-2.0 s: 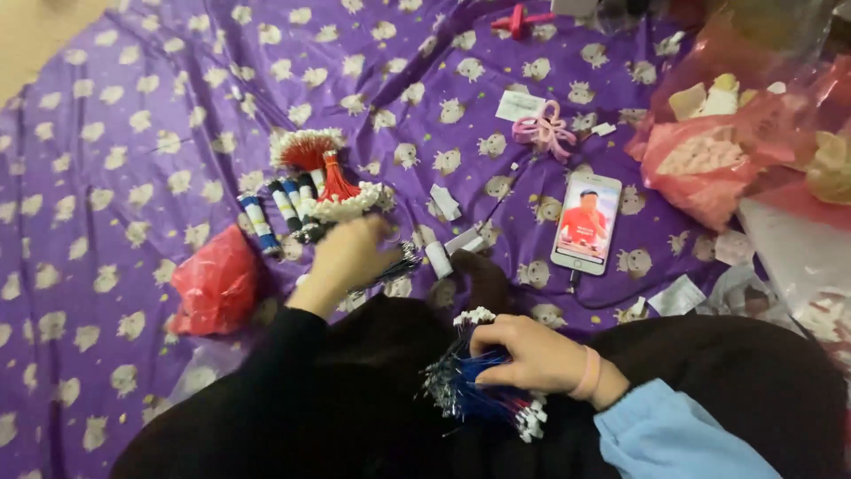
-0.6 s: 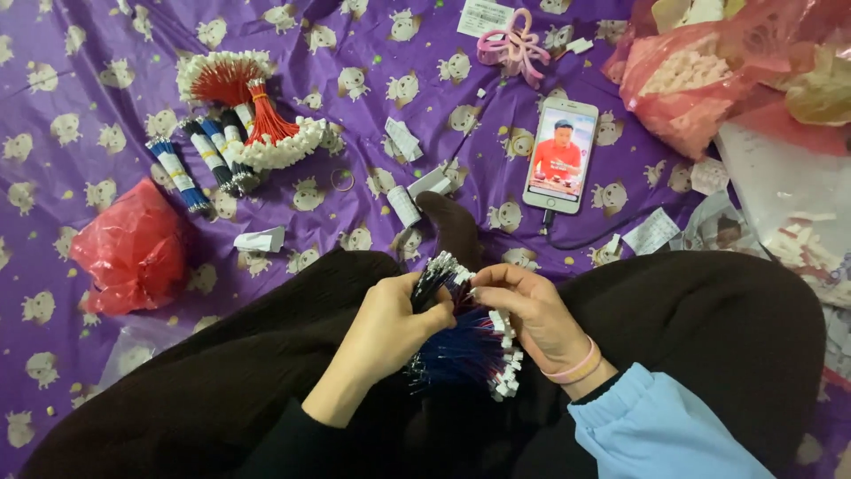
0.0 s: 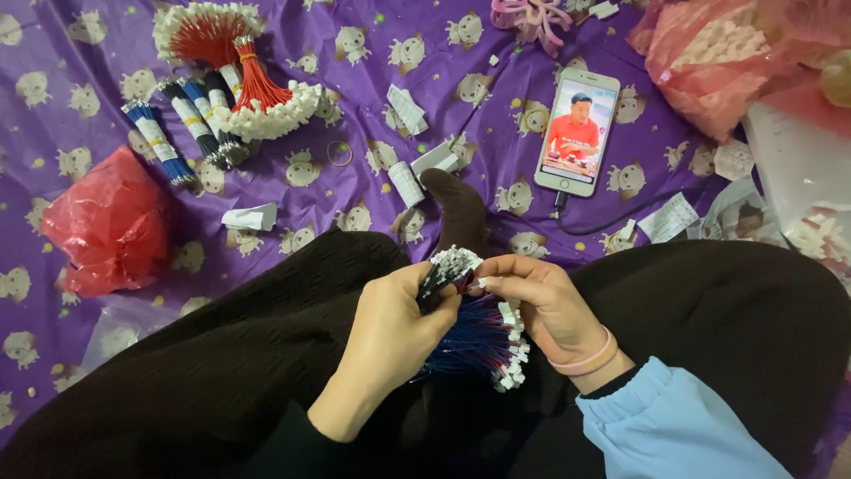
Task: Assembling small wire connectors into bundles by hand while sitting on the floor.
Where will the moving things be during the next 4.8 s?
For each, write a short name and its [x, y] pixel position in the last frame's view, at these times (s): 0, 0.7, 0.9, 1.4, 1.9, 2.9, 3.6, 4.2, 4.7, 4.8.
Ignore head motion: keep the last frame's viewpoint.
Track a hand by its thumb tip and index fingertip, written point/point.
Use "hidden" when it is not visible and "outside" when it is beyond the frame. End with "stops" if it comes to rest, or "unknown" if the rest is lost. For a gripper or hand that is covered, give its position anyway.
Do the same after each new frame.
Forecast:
bundle of black wires with metal tips: [439, 279] [438, 289] [439, 288] [441, 275] [373, 230] [428, 269] [448, 290] [449, 289] [418, 260] [419, 260]
bundle of blue and red wires with white connectors: [473, 335] [474, 340] [476, 340] [475, 339] [456, 333] [471, 341] [476, 343] [478, 344] [465, 338] [465, 338]
left hand: [456, 306]/[452, 307] [451, 304]/[448, 301] [452, 305]/[451, 302] [457, 293]/[454, 297] [393, 255]/[407, 247] [449, 306]/[451, 306] [461, 309]/[470, 298] [468, 303]/[466, 298] [438, 279]/[427, 289] [436, 279]/[433, 289]

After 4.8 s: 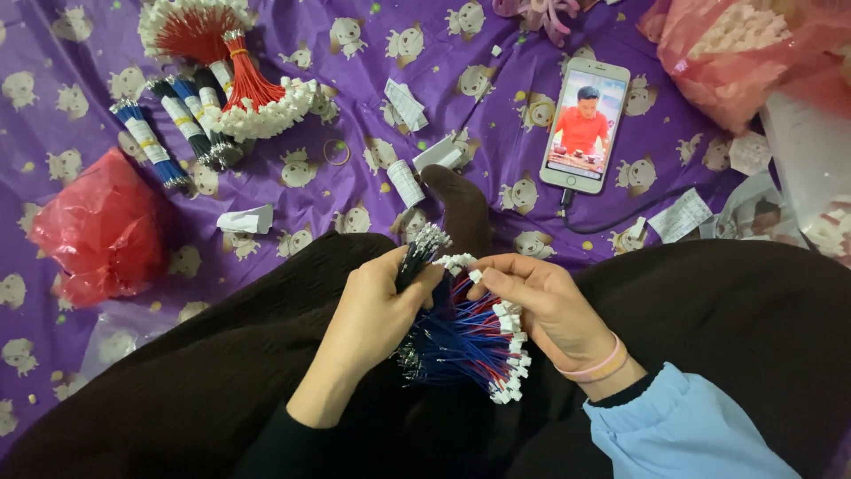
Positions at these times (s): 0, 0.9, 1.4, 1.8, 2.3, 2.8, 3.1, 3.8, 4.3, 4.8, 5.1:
bundle of black wires with metal tips: [416, 258] [429, 278] [432, 279] [442, 282] [296, 210] [450, 283] [454, 281] [444, 276] [440, 271] [446, 278] [440, 275]
left hand: [434, 277]/[431, 287] [447, 299]/[448, 301] [449, 299]/[445, 303] [457, 300]/[458, 301] [348, 218]/[378, 226] [459, 303]/[460, 297] [464, 305]/[464, 295] [461, 298]/[466, 295] [460, 294]/[458, 295] [458, 305]/[453, 302] [458, 300]/[461, 295]
right hand: [486, 279]/[473, 270] [493, 280]/[475, 270] [492, 280]/[478, 274] [489, 280]/[476, 277] [498, 284]/[488, 267] [491, 282]/[486, 275] [493, 285]/[491, 277] [486, 278]/[476, 274] stops

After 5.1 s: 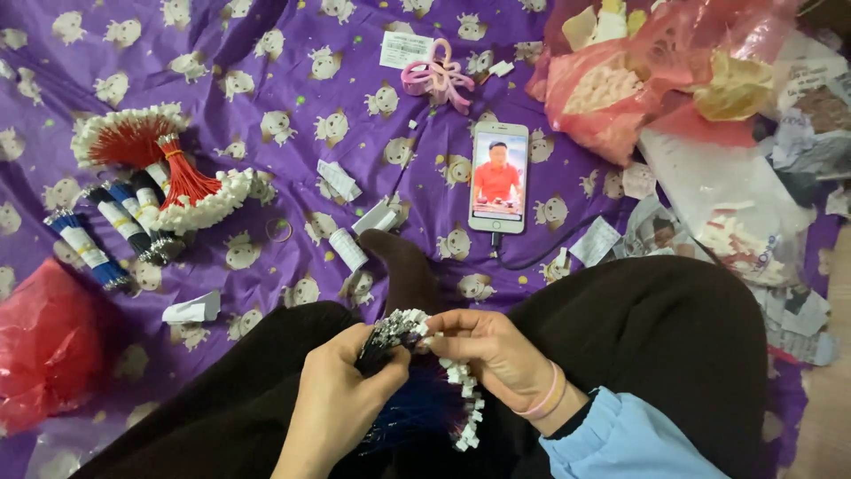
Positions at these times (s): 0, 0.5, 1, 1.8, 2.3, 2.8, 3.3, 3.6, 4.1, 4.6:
bundle of black wires with metal tips: [382, 345] [385, 345] [386, 346] [388, 345] [380, 333] [414, 359] [453, 236] [477, 187] [473, 207] [250, 176]
bundle of blue and red wires with white connectors: [428, 395] [428, 396] [428, 395] [428, 395] [423, 394] [438, 392] [419, 387] [431, 379] stops
left hand: [402, 367]/[405, 361] [404, 368]/[408, 366] [403, 370]/[405, 365] [408, 363]/[413, 354] [402, 347]/[406, 338] [409, 379]/[421, 345] [429, 253]/[452, 205] [458, 199]/[485, 169] [450, 211]/[479, 174] [305, 152]/[312, 141]

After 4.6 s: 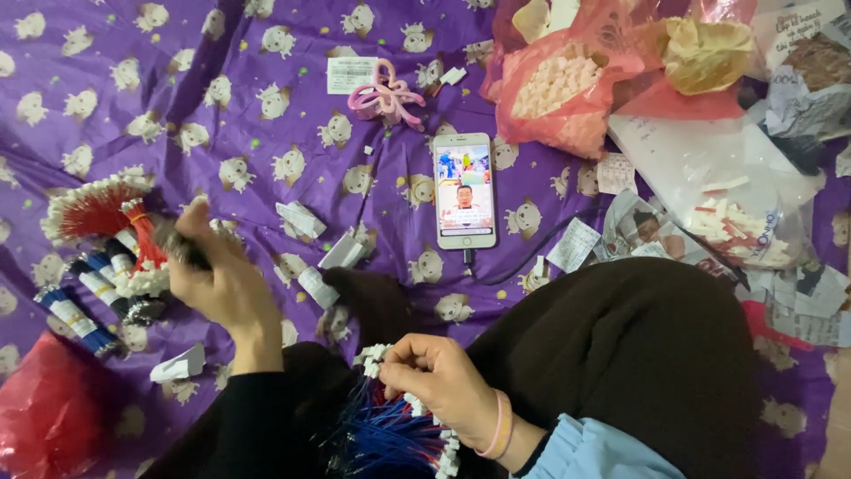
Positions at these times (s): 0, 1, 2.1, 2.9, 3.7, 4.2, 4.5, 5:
bundle of black wires with metal tips: [178, 245] [345, 393] [337, 389] [327, 382] [339, 385] [338, 380] [327, 369] [326, 398]
left hand: [234, 210]/[241, 198] [375, 400]/[382, 386] [361, 398]/[370, 392] [358, 398]/[361, 405] [360, 397]/[365, 399] [361, 387]/[360, 396] [342, 367]/[330, 380] [319, 425]/[317, 361]
right hand: [386, 373]/[381, 376] [384, 370]/[369, 371] [385, 380]/[371, 374] [401, 361]/[385, 351] [399, 363]/[388, 355] [392, 363]/[383, 358] [397, 370]/[393, 353] [413, 365]/[397, 352]

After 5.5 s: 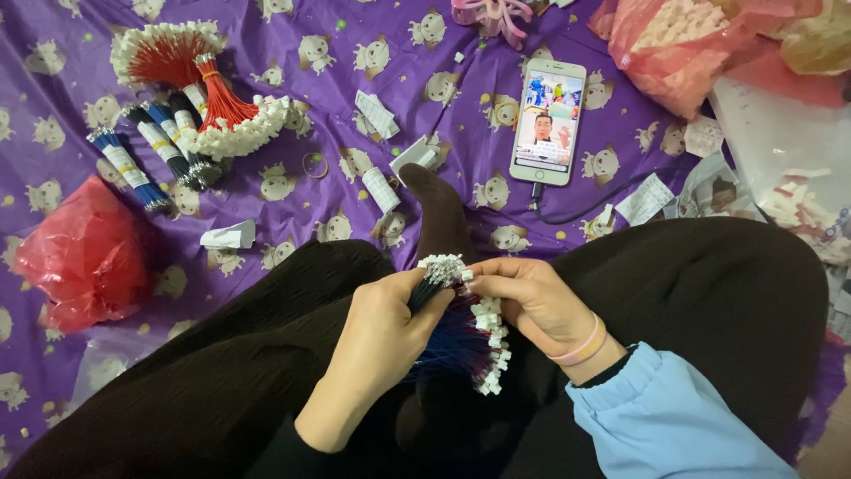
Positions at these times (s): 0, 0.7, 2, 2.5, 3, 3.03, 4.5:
bundle of black wires with metal tips: [429, 285] [440, 286] [421, 284] [426, 289] [417, 278] [415, 282] [304, 236]
left hand: [444, 300]/[443, 292] [447, 302]/[442, 288] [442, 299]/[447, 294] [445, 297]/[450, 291] [449, 288]/[447, 289] [448, 286]/[447, 290] [357, 242]/[378, 244]

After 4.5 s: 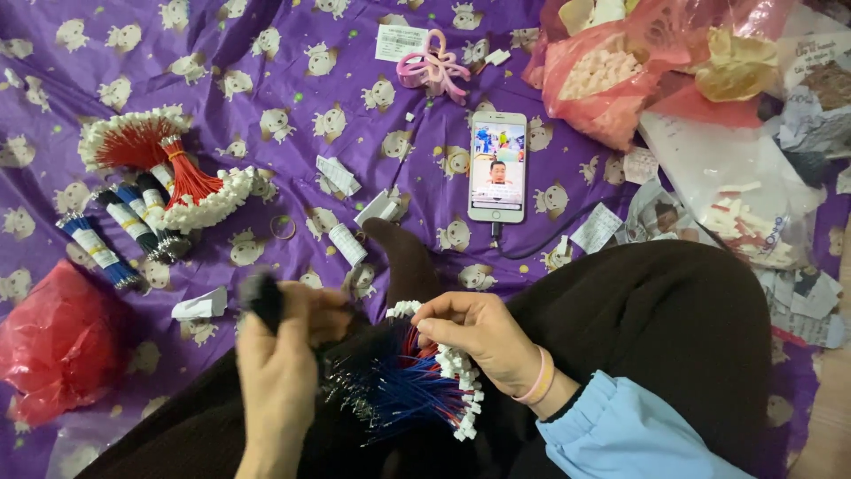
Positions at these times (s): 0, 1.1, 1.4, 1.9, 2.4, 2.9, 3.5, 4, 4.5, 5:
bundle of black wires with metal tips: [263, 301] [374, 330] [378, 331] [379, 337] [380, 339] [376, 333] [376, 327] [377, 328] [384, 330] [367, 308]
left hand: [316, 301]/[337, 300] [398, 355]/[402, 360] [398, 359]/[401, 361] [399, 358]/[404, 355] [401, 355]/[405, 353] [401, 347]/[400, 354] [405, 341]/[400, 357] [402, 345]/[399, 357] [406, 344]/[402, 356] [383, 316]/[379, 318]

